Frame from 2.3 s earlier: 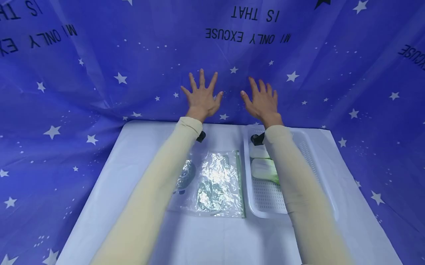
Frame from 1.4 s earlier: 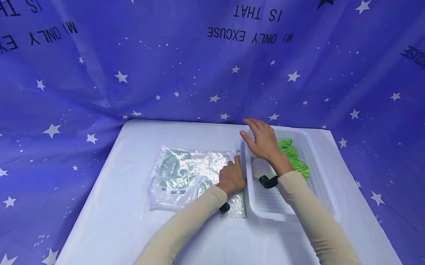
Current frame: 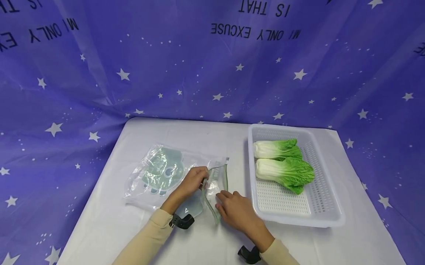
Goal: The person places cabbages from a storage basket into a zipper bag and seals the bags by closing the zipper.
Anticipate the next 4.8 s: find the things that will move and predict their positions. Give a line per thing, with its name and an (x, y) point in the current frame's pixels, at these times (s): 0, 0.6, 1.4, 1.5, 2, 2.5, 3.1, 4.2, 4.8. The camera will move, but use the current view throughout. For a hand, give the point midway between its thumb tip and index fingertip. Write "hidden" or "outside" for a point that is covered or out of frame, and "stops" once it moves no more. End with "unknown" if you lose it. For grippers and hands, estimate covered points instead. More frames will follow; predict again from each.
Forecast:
clear zipper bag with green seal: (175, 181) (178, 175) (173, 178) (173, 178) (172, 176) (172, 178) (174, 179) (169, 197) (179, 170)
large napa cabbage: (284, 172) (284, 172) (284, 172) (278, 171) (278, 175) (264, 164) (237, 187) (211, 188) (212, 185)
right hand: (216, 202) (214, 202) (279, 166) (282, 171) (288, 174) (284, 167) (256, 187) (224, 185) (225, 179)

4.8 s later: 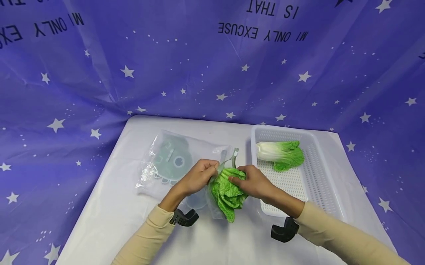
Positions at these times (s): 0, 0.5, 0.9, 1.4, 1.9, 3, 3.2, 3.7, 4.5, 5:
clear zipper bag with green seal: (185, 170) (193, 151) (195, 148) (190, 150) (173, 179) (218, 149) (218, 144) (208, 142) (208, 171) (208, 171)
large napa cabbage: (226, 187) (225, 169) (223, 160) (214, 159) (209, 183) (225, 133) (225, 136) (200, 153) (191, 171) (191, 171)
left hand: (212, 175) (214, 178) (218, 178) (220, 178) (198, 166) (187, 109) (191, 105) (185, 101) (227, 156) (227, 157)
right hand: (229, 180) (236, 171) (231, 169) (222, 174) (225, 173) (252, 122) (252, 120) (248, 130) (278, 154) (291, 153)

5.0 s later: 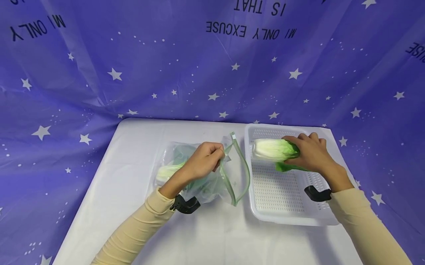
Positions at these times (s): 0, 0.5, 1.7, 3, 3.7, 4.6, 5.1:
clear zipper bag with green seal: (199, 173) (200, 172) (191, 182) (192, 164) (204, 150) (227, 161) (216, 156)
large napa cabbage: (181, 174) (181, 174) (171, 178) (172, 178) hidden hidden hidden
small napa cabbage: (279, 151) (270, 161) (213, 178) (202, 161) (197, 144) (223, 175) (216, 160)
left hand: (218, 159) (217, 155) (207, 151) (178, 134) (159, 130) (194, 131) (200, 123)
right hand: (284, 152) (275, 160) (216, 169) (228, 162) unknown

